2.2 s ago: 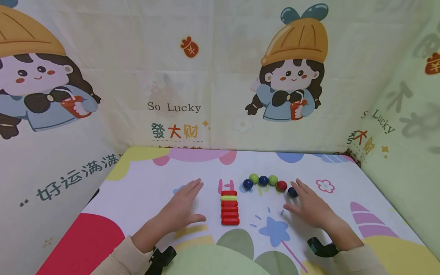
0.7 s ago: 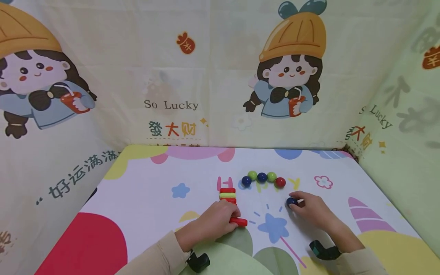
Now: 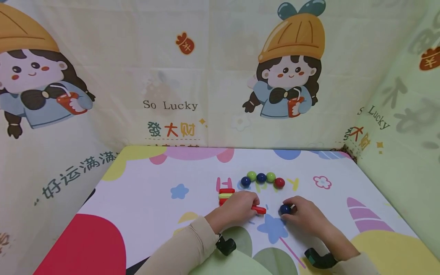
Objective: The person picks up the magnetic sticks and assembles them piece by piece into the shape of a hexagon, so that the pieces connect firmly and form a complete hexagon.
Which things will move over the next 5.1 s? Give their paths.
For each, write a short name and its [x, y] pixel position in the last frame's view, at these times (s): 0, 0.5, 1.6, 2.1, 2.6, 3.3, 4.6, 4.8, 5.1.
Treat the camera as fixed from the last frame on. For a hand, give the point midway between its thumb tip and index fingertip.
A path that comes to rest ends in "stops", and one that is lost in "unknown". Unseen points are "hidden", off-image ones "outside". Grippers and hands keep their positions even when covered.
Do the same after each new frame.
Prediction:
red magnetic stick: [258, 209] [266, 209] [274, 206] stops
dark blue magnetic ball: [245, 182] [245, 182] [245, 182] [245, 182] [246, 182] [246, 188] [259, 198] [260, 200] [261, 201]
left hand: [258, 213] [266, 210] [256, 203] [241, 197] [244, 189] [249, 187] [262, 202] [264, 203] [266, 205]

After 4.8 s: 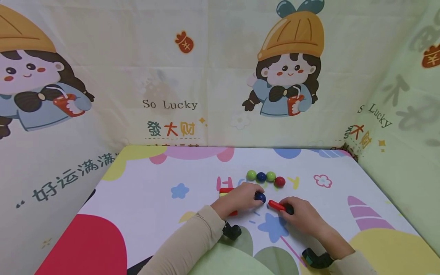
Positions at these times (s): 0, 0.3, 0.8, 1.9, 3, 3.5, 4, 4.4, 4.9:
dark blue magnetic ball: [289, 209] [289, 209] [288, 208] [294, 209] hidden hidden hidden [291, 207] [299, 217]
red magnetic stick: [276, 205] [276, 205] [277, 206] [284, 207] [285, 206] stops
dark blue magnetic ball: [260, 198] [261, 199] [264, 200] [273, 202] stops
red magnetic stick: [227, 190] [227, 190] [227, 190] [229, 190] [242, 189] [257, 198] [261, 200] stops
left hand: [264, 201] [266, 203] [268, 203] [228, 189] [244, 191] [259, 199] stops
right hand: [280, 212] [280, 213] [278, 212] [285, 212] [284, 211] [284, 211] [284, 211] [282, 210] [275, 204]

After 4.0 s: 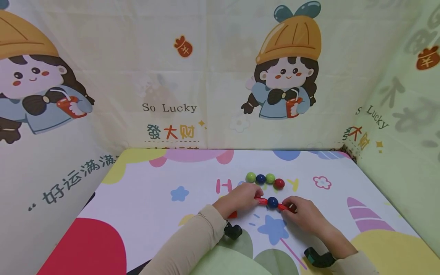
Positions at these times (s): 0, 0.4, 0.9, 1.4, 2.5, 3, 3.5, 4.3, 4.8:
dark blue magnetic ball: hidden [291, 208] [298, 219] [306, 230] [310, 233] stops
dark blue magnetic ball: [273, 202] [273, 203] [274, 203] [281, 205] [285, 207] stops
red magnetic stick: [261, 201] [261, 200] [262, 201] [268, 200] [271, 200] stops
light green magnetic ball: [250, 177] [250, 177] [250, 177] [250, 177] [252, 178] [251, 182] [250, 187] [250, 195] [251, 196]
left hand: [261, 201] [262, 201] [261, 201] [246, 196] [252, 183] [252, 181] [253, 187] [254, 196] [256, 199]
right hand: [283, 212] [281, 211] [274, 206] [280, 208] [284, 210] stops

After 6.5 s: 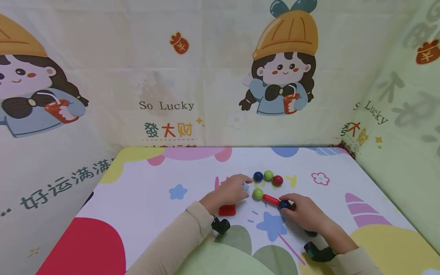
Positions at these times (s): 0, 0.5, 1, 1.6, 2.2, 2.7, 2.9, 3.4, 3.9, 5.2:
dark blue magnetic ball: [311, 231] [309, 237] [310, 241] [308, 237] [305, 243] [302, 241] stops
red magnetic stick: [296, 217] [299, 225] [300, 227] [298, 223] [296, 227] stops
light green magnetic ball: [258, 195] [264, 190] [267, 191] [266, 189] [268, 189] [263, 192] [262, 194] [262, 194] [262, 194] [261, 200]
light green magnetic stick: hidden hidden [228, 195] [228, 195] [227, 194] [228, 194] [228, 194] [228, 195] [228, 194] [250, 198]
left hand: [251, 191] [235, 193] [228, 196] [227, 196] [227, 196] [227, 196] [227, 196] [227, 196] [227, 196] [249, 199]

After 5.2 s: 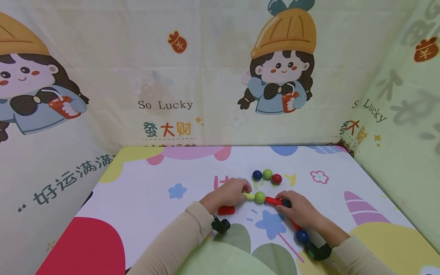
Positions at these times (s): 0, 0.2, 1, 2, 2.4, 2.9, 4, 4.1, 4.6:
dark blue magnetic ball: [302, 237] [302, 237] [301, 239] [302, 246] [303, 248] stops
red magnetic stick: [295, 225] [295, 225] [295, 223] [301, 228] [302, 231] stops
dark blue magnetic ball: [286, 204] [286, 204] [289, 206] [299, 211] [302, 214] [303, 217] stops
red magnetic stick: [274, 201] [274, 201] [276, 201] [286, 204] [290, 205] [289, 205] hidden hidden hidden
light green magnetic ball: [260, 198] [260, 198] [262, 196] [273, 194] [277, 196] [278, 197] stops
light green magnetic stick: [248, 196] [248, 196] [250, 193] [261, 188] [265, 188] [266, 189] [267, 190] [266, 191] [268, 196]
dark blue magnetic ball: [257, 175] [257, 175] [257, 175] [257, 175] [257, 175] [254, 179] [255, 184] [254, 186] [255, 193]
left hand: [248, 197] [249, 197] [245, 193] [251, 175] [258, 176] [256, 178] [258, 187] [258, 189] [258, 196]
right hand: [276, 207] [276, 207] [284, 209] [292, 212] [295, 214] [291, 205] [280, 199] stops

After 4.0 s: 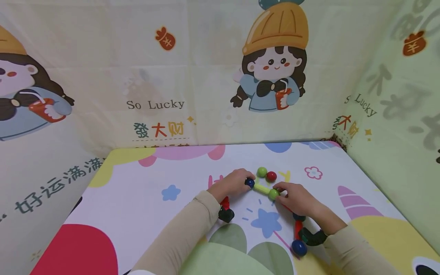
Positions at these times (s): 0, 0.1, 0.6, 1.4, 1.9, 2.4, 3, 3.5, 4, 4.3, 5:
dark blue magnetic ball: [299, 247] [299, 247] [299, 248] [286, 261] [282, 266] stops
red magnetic stick: [298, 230] [299, 230] [300, 231] [294, 244] [292, 251] stops
dark blue magnetic ball: [299, 215] [299, 215] [300, 216] [300, 231] [301, 238] [300, 239] [302, 240] stops
light green magnetic ball: [274, 195] [274, 195] [276, 195] [281, 202] [284, 206] [283, 206] [286, 207] stops
light green magnetic stick: [262, 189] [262, 190] [263, 194] [268, 196] [271, 200] [271, 200] [275, 200] stops
dark blue magnetic ball: [250, 183] [249, 185] [250, 192] [255, 191] [258, 194] [258, 193] [261, 192] stops
red magnetic stick: hidden hidden hidden hidden hidden [220, 199] [220, 199] [219, 197] [225, 189] [237, 186] [249, 188]
left hand: [253, 185] [253, 188] [253, 195] [255, 192] [254, 192] [229, 193] [220, 199] [220, 199] [225, 193] [239, 191] [252, 190]
right hand: [275, 197] [276, 197] [277, 197] [283, 207] [281, 208] [279, 208] [283, 209] stops

